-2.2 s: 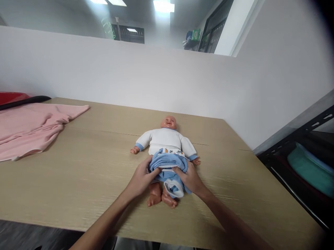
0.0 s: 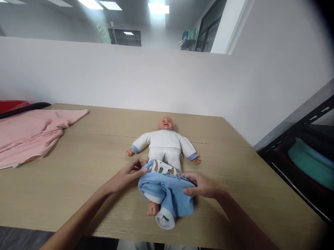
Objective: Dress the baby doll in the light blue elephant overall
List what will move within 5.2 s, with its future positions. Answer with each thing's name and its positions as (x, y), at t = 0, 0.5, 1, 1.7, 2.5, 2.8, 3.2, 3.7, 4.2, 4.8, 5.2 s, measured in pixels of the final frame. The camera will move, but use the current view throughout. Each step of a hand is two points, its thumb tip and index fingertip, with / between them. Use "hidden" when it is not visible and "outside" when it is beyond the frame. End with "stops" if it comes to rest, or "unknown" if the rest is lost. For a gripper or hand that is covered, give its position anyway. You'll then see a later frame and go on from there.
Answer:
light blue elephant overall: (167, 189) (170, 184) (176, 180) (179, 184) (171, 174) (176, 183) (175, 200) (173, 192) (171, 182) (165, 178) (164, 178)
left hand: (147, 168)/(148, 167) (174, 170)/(175, 164) (173, 181)/(176, 178) (173, 183)/(185, 176) (166, 181)/(177, 176) (176, 186)/(182, 176) (172, 198)/(175, 180) (168, 193)/(176, 176) (175, 191)/(177, 179) (156, 173)/(159, 163) (151, 174)/(153, 169)
right hand: (185, 192)/(177, 183) (182, 179)/(174, 168) (186, 172)/(176, 169) (190, 183)/(185, 186) (182, 177)/(175, 162) (183, 188)/(185, 172) (186, 211)/(192, 201) (181, 198)/(188, 187) (187, 187)/(186, 179) (183, 170)/(184, 169) (181, 163)/(180, 165)

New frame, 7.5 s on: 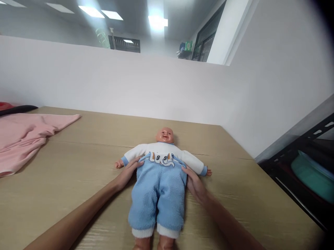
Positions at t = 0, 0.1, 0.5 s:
right hand: (182, 166)/(176, 167) (183, 172)/(176, 170) (182, 174)/(177, 167)

